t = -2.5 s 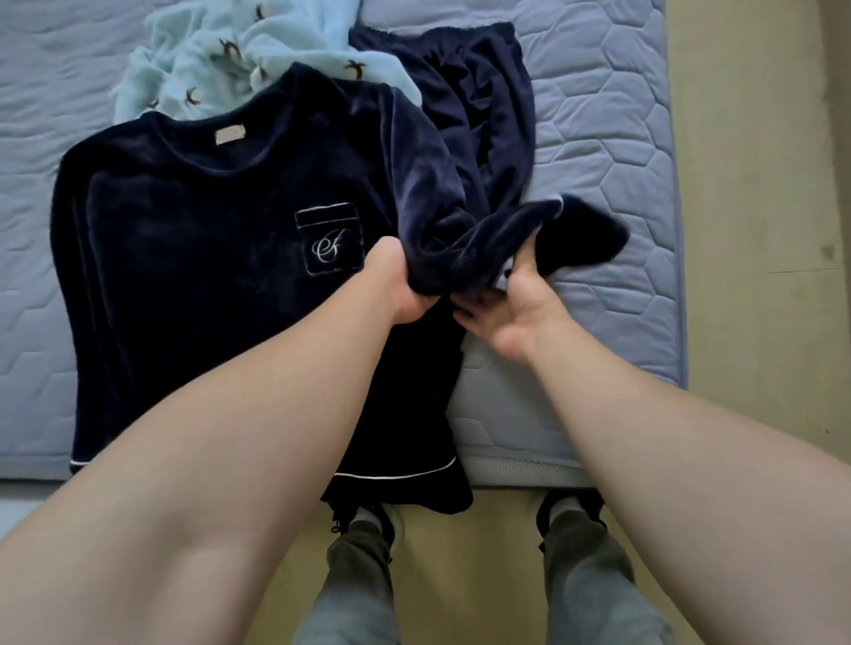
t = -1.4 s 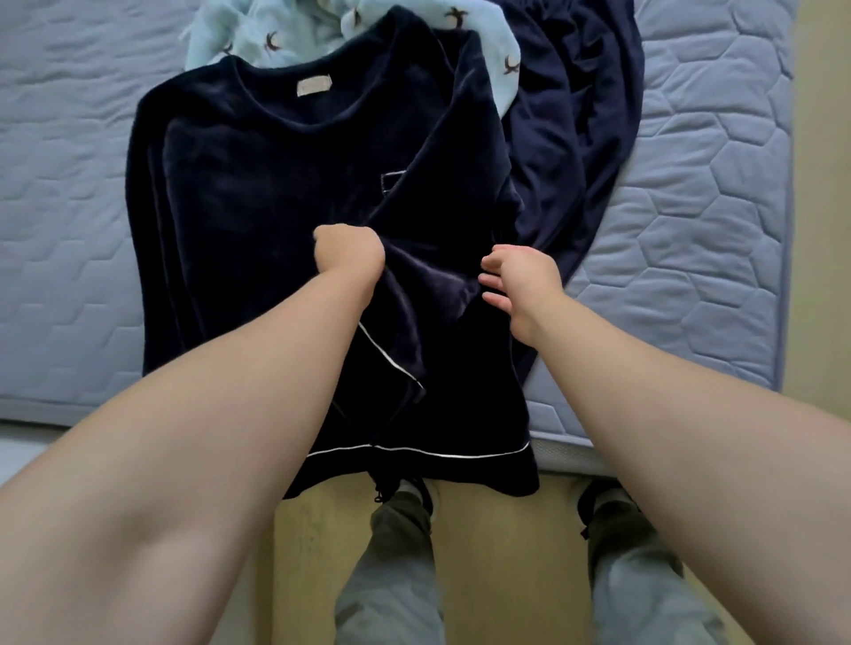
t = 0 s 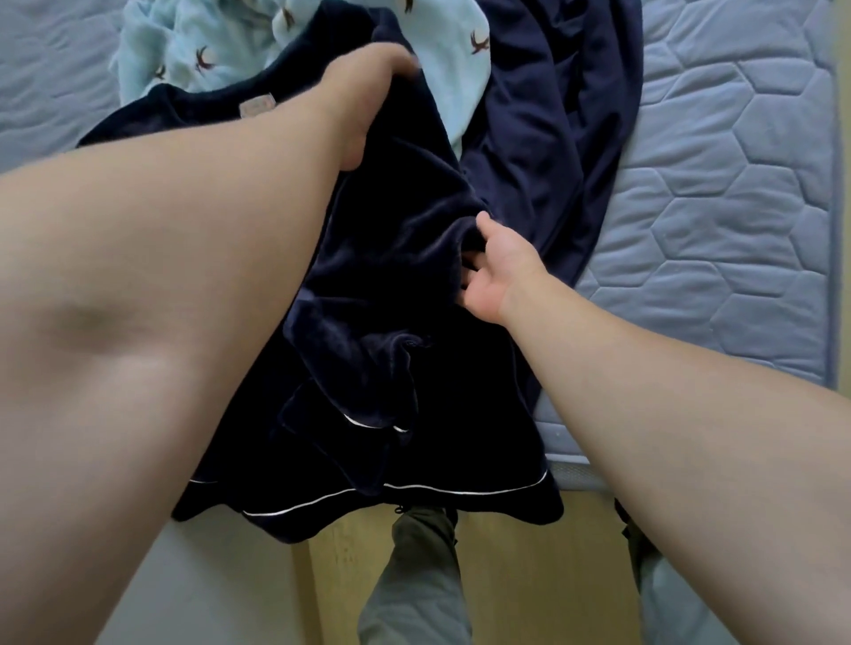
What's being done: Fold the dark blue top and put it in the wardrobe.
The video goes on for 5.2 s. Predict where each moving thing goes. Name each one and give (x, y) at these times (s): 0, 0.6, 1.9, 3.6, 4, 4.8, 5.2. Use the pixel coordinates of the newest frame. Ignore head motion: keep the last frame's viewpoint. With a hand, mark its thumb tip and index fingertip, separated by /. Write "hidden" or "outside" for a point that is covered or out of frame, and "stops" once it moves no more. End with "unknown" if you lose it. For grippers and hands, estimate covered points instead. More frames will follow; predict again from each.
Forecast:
dark blue velvet top: (359, 273) (317, 258) (296, 297) hidden (305, 287) (256, 311) (229, 330)
left hand: (419, 65)/(390, 70) (378, 295)/(325, 285) (276, 515)/(283, 490) unknown
right hand: (475, 217)/(459, 230) (446, 226)/(443, 242) (417, 317)/(425, 309) unknown

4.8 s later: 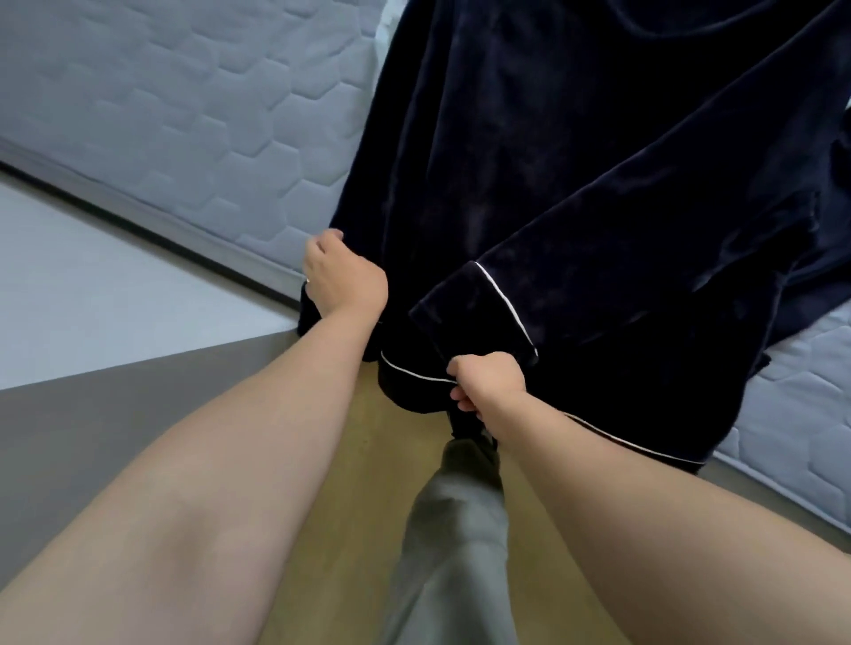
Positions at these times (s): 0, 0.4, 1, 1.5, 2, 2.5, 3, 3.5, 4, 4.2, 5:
dark blue velvet top: (565, 180) (546, 184) (656, 174) (629, 221) (620, 232) (612, 216) (602, 205) (592, 199) (593, 205) (592, 204) (600, 235)
left hand: (355, 257)/(337, 236) (336, 257)/(333, 257) (485, 228)/(503, 243) (469, 163)/(473, 127) (449, 144)/(479, 147) (467, 171)/(440, 180) (539, 17)/outside outside outside outside (465, 37)/(477, 70)
right hand: (456, 371)/(452, 383) (365, 293)/(384, 290) (554, 275)/(542, 294) (652, 402)/(618, 393) (670, 406)/(659, 381) (685, 416)/(725, 436) (713, 215)/(751, 202) (820, 45)/(841, 58) outside outside (813, 146)/(833, 117)

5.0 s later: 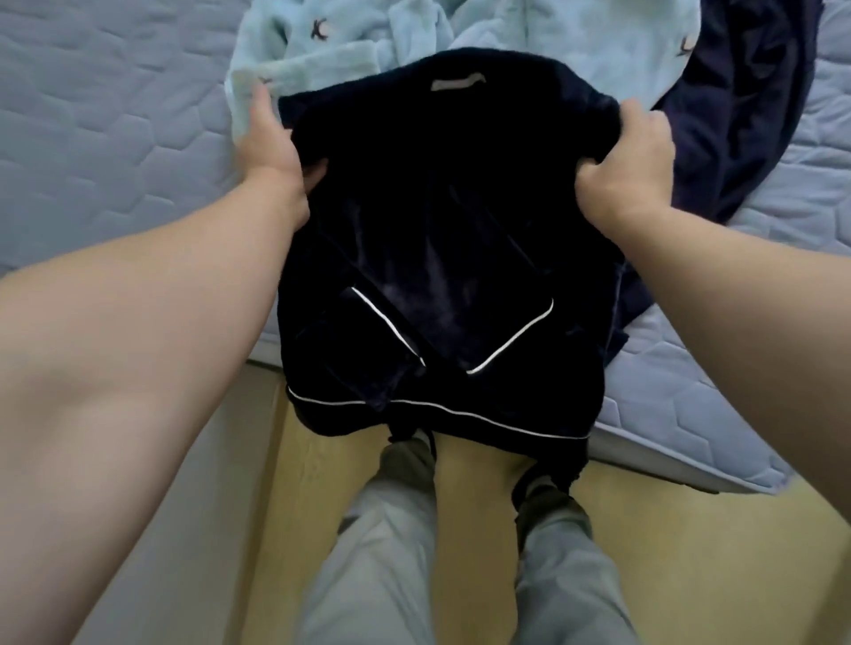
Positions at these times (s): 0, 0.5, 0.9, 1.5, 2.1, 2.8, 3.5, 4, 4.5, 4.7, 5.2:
dark blue velvet top: (445, 253) (435, 344) (430, 399) (433, 397) (446, 375) (428, 328) (435, 240) (465, 259) (571, 315) (578, 317) (454, 328)
left hand: (279, 92)/(302, 118) (266, 377)/(267, 327) (272, 473)/(295, 440) (297, 400)/(283, 375) (300, 337)/(310, 281) (265, 268)/(250, 247) (409, 266)/(396, 210) (429, 299)/(441, 206) (532, 353)/(548, 258) (542, 342)/(544, 277) (408, 265)/(446, 269)
right hand: (595, 158)/(607, 132) (563, 402)/(589, 372) (557, 507)/(551, 487) (553, 419)/(577, 410) (571, 337)/(552, 269) (592, 265)/(599, 255) (579, 179)/(580, 238) (568, 253)/(577, 242) (709, 327)/(729, 290) (679, 341)/(716, 290) (455, 284)/(560, 208)

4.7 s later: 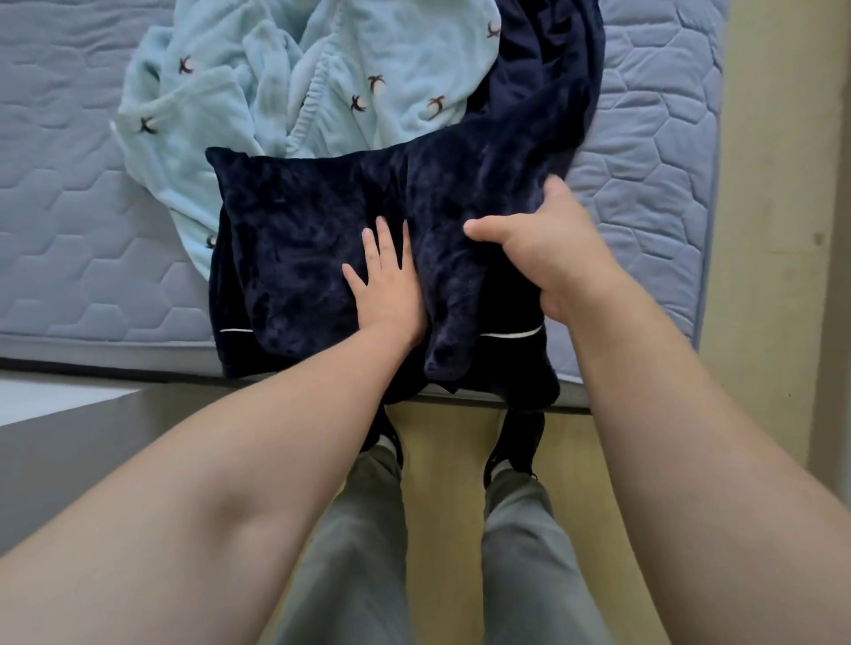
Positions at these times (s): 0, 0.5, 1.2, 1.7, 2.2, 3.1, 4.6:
dark blue velvet top: (419, 246) (290, 261) (245, 250) (286, 262) (283, 246) (175, 296) hidden
left hand: (418, 288)/(400, 227) (242, 215)/(292, 223) (226, 274)/(213, 252) (247, 264)/(237, 259) (235, 260)/(230, 240) (85, 365)/(216, 336) unknown
right hand: (464, 227)/(500, 188) (249, 202)/(335, 135) (232, 205)/(226, 162) (248, 221)/(263, 177) (306, 176)/(353, 167) unknown

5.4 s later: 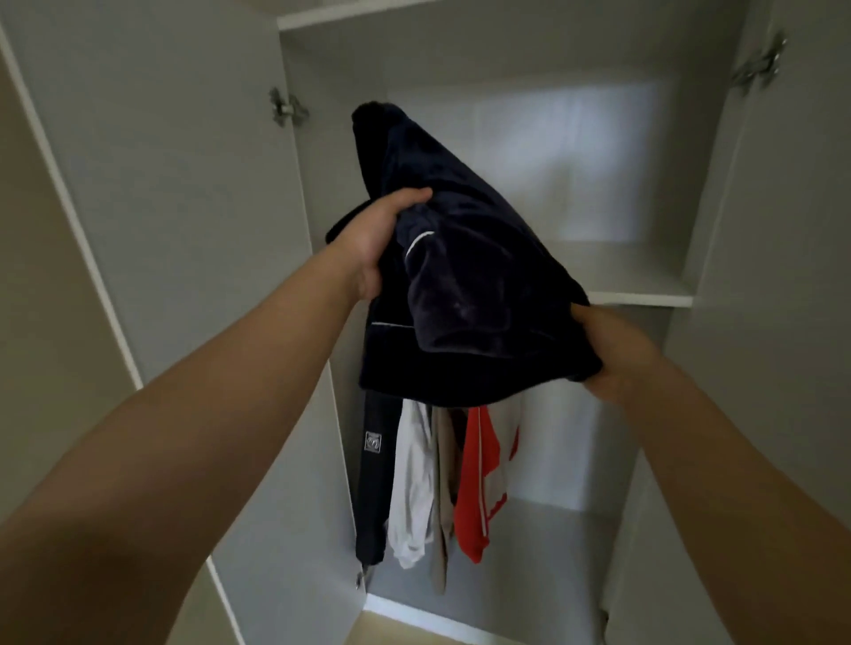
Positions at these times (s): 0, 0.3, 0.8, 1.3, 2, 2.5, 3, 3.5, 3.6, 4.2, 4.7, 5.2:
dark blue velvet top: (465, 279) (494, 218) (478, 180) (456, 185) (455, 235) (460, 238) (452, 234) (447, 224) (441, 218) (399, 210) (398, 219) (407, 229)
left hand: (436, 197)/(446, 219) (469, 143)/(478, 165) (445, 141)/(453, 146) (447, 156)/(439, 170) (454, 206)/(452, 199) (458, 224)/(442, 216) (430, 228)/(456, 206) unknown
right hand: (543, 305)/(532, 308) (558, 219)/(552, 228) (541, 163)/(504, 174) (480, 181)/(476, 187) (480, 228)/(484, 236) (501, 238)/(499, 233) (490, 229)/(487, 233) (462, 193)/(461, 195) (450, 189)/(450, 189) (404, 179)/(398, 182) (400, 195)/(400, 184) (406, 206)/(408, 215)

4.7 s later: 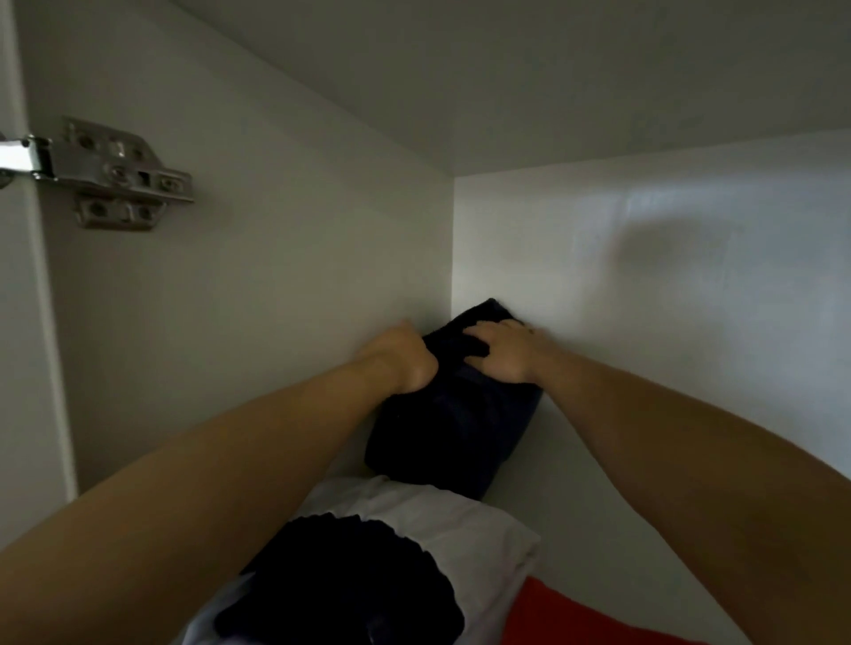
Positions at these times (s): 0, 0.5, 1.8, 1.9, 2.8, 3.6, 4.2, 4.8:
dark blue velvet top: (452, 412) (471, 432) (496, 420) (496, 420) (679, 531) (544, 474) (610, 520) outside
left hand: (421, 361)/(412, 336) (429, 444)/(447, 396) (436, 416)/(455, 347) (440, 418)/(451, 328) (627, 470)/(604, 436) (493, 466)/(499, 419) (592, 464)/(568, 435) unknown
right hand: (461, 359)/(465, 333) (472, 380)/(475, 391) (532, 385)/(584, 350) (536, 389)/(587, 353) (787, 400)/(754, 478) (574, 471)/(585, 472) (660, 463)/(657, 481) unknown

